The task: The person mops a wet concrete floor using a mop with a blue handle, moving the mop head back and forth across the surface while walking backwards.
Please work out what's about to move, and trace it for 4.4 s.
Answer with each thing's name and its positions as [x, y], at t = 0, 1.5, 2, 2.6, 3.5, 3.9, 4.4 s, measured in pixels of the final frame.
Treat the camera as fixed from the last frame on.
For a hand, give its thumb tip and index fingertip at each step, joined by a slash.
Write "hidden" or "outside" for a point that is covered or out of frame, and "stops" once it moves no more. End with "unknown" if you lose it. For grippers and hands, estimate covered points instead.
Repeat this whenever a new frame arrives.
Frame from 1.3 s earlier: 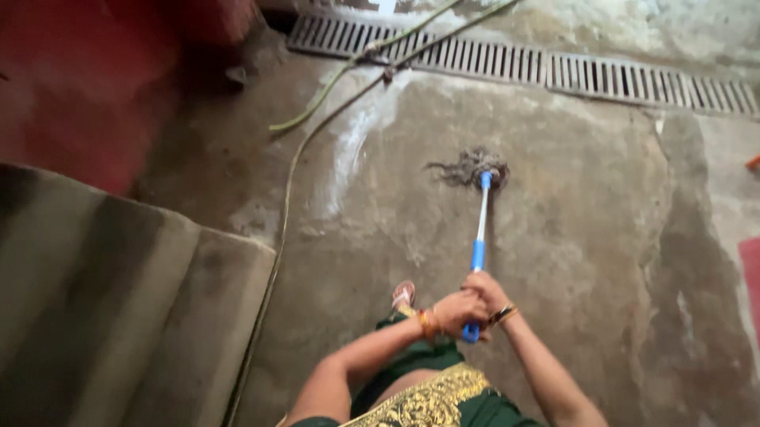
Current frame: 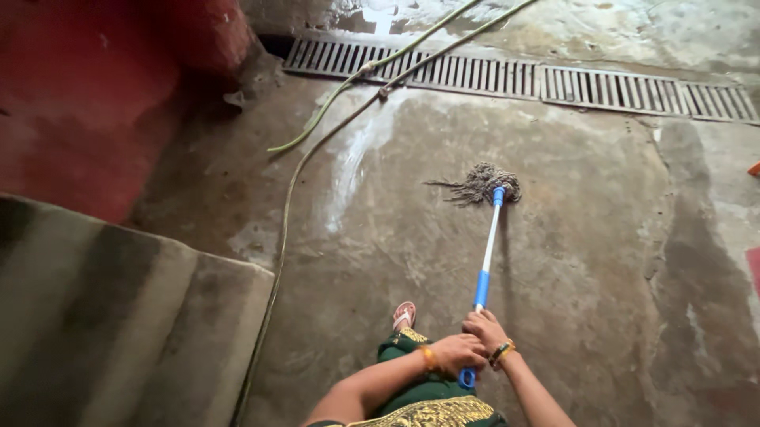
string mop with blue and silver handle: [488, 255] [463, 359] [431, 369] [390, 420] [409, 398] [387, 426] [413, 395]
left hand: [475, 381]/[480, 369] outside outside outside outside outside outside
right hand: [461, 340]/[465, 334] outside/[448, 425] outside outside outside outside outside

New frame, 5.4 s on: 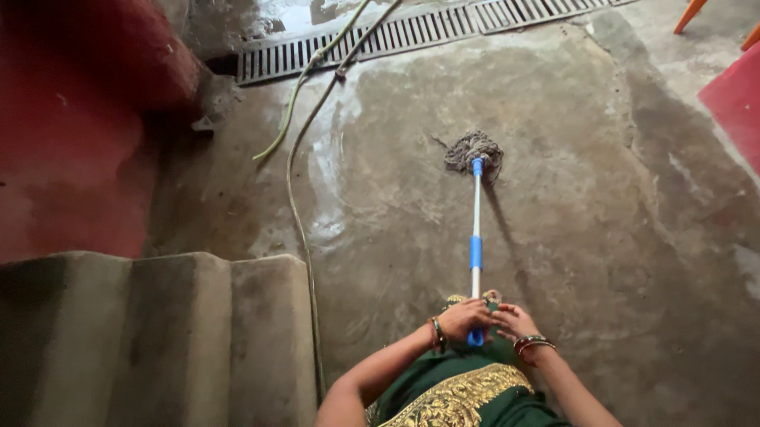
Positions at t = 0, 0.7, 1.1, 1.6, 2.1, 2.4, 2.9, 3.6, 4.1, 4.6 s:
string mop with blue and silver handle: [476, 225] [467, 228] [466, 231] [468, 231] [472, 246] [474, 239] [476, 229] [468, 239] [472, 226] [464, 240]
left hand: [486, 342]/[482, 335] [486, 338]/[486, 330] [484, 345]/[486, 338] [486, 349]/[494, 338] [485, 367]/[488, 356] [485, 358]/[486, 351] [482, 339]/[495, 334] [489, 360]/[483, 348] [498, 336]/[490, 326] [491, 355]/[480, 345]
right hand: [491, 309]/[493, 302] [477, 294]/[468, 296] [479, 298]/[469, 302] [478, 303]/[468, 307] [479, 314]/[470, 319] [475, 301]/[469, 307] [476, 287]/[471, 297] [475, 318]/[468, 300] [479, 288]/[471, 282] [472, 310]/[463, 299]

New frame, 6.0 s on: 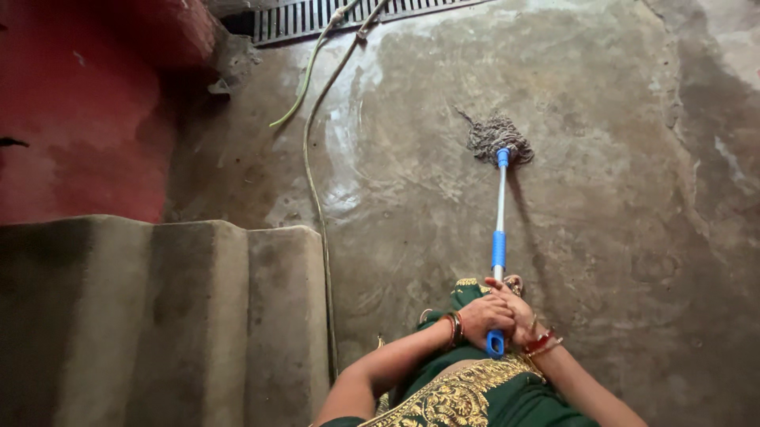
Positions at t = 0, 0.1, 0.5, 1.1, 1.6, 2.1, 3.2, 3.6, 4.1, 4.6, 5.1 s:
string mop with blue and silver handle: [500, 221] [501, 215] [506, 208] [497, 238] [508, 214] [499, 223] [522, 203] [512, 223] [516, 218] [532, 216] [507, 252]
left hand: [500, 350]/[503, 335] [498, 336]/[504, 323] [512, 325]/[518, 315] [517, 380]/[505, 362] [515, 327]/[514, 315] [513, 359]/[507, 336] [508, 297]/[511, 272] [525, 305]/[513, 324] [510, 281]/[523, 301] [525, 277]/[531, 287] [531, 290]/[531, 304]
right hand: [494, 286]/[486, 277] [491, 276]/[481, 269] [505, 270]/[497, 260] [502, 317]/[491, 300] [500, 269]/[493, 258] [508, 284]/[496, 277] [529, 260]/[520, 265] [526, 305]/[518, 310] [509, 290]/[503, 296] [523, 302]/[529, 316] [536, 369]/[538, 351]

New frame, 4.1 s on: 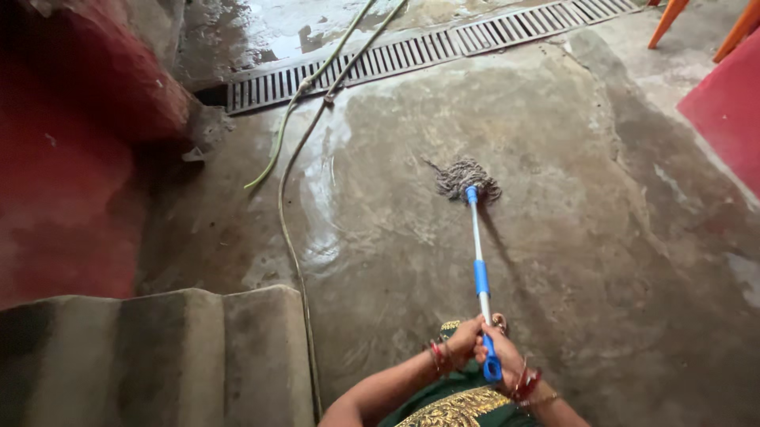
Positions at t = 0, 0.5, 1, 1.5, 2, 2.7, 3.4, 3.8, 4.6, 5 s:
string mop with blue and silver handle: [479, 251] [493, 248] [476, 284] [480, 243] [488, 232] [495, 251] [462, 222] [473, 265] [471, 179] [473, 161]
left hand: [483, 313]/[498, 330] [496, 306]/[503, 316] [504, 320]/[507, 334] [499, 287]/[510, 301] [493, 293]/[502, 304] [509, 309]/[514, 316] [475, 300]/[464, 276] [511, 355]/[533, 334] [494, 250]/[505, 246] [499, 221]/[504, 216]
right hand: [483, 321]/[479, 328] [499, 333]/[507, 346] [520, 398]/[520, 380] [497, 327]/[498, 309] [518, 335]/[510, 315] [542, 362]/[543, 335] [471, 304]/[472, 286] [513, 391]/[510, 364] [478, 261]/[474, 250] [488, 223]/[485, 217]

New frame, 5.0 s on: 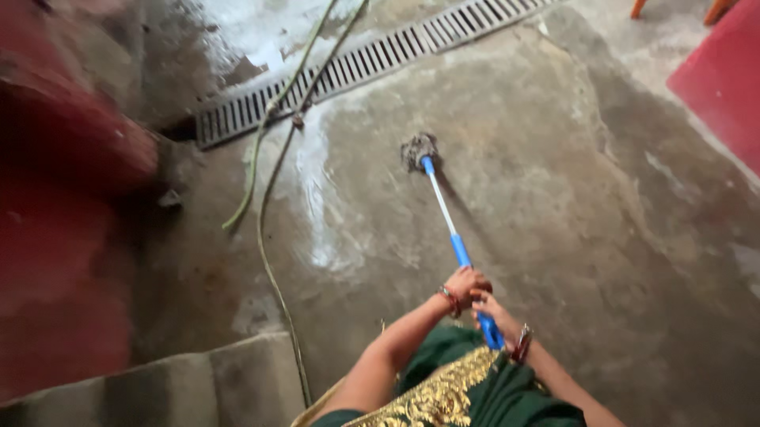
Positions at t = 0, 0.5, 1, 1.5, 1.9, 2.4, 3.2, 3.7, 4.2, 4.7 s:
string mop with blue and silver handle: [451, 228] [465, 271] [431, 228] [425, 199] [461, 244] [465, 251] [464, 198] [478, 207] [505, 191] [532, 194]
left hand: [487, 299]/[492, 293] [520, 366]/[520, 354] [478, 303]/[475, 294] [465, 267]/[463, 259] [522, 332]/[537, 327] [522, 323]/[534, 314] [513, 265]/[513, 258] [530, 271]/[530, 264] [554, 250]/[550, 242] [574, 246]/[573, 243]
right hand: [474, 304]/[471, 293] [540, 384]/[536, 366] [480, 325]/[474, 307] [463, 279]/[462, 265] [535, 351]/[533, 332] [532, 343]/[527, 323] [515, 281]/[507, 266] [545, 276]/[537, 262] [546, 264]/[540, 253] [557, 271]/[548, 255]

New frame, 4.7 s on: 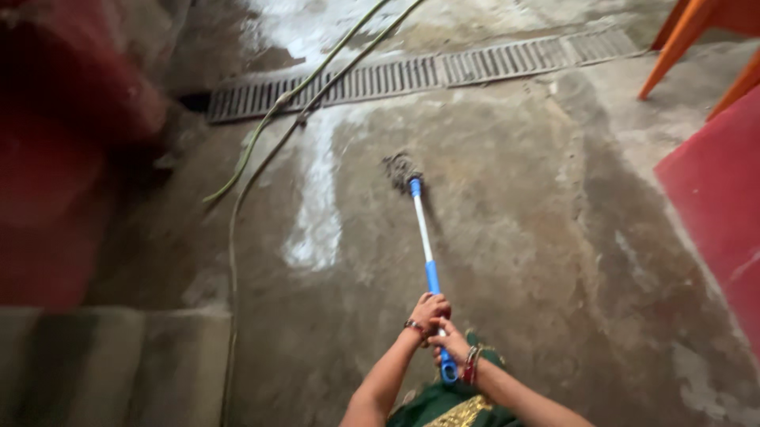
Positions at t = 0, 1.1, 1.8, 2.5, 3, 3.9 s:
string mop with blue and silver handle: [429, 255] [466, 354] [423, 306] [439, 336] [460, 305] [462, 303]
left hand: [452, 318]/[451, 315] outside [462, 393]/[466, 388] outside [517, 411]/[535, 402] [513, 412]/[532, 394]
right hand: [429, 338]/[429, 320] outside [436, 401]/[437, 384] outside/[476, 416] [493, 405]/[487, 381] [516, 418]/[510, 405]

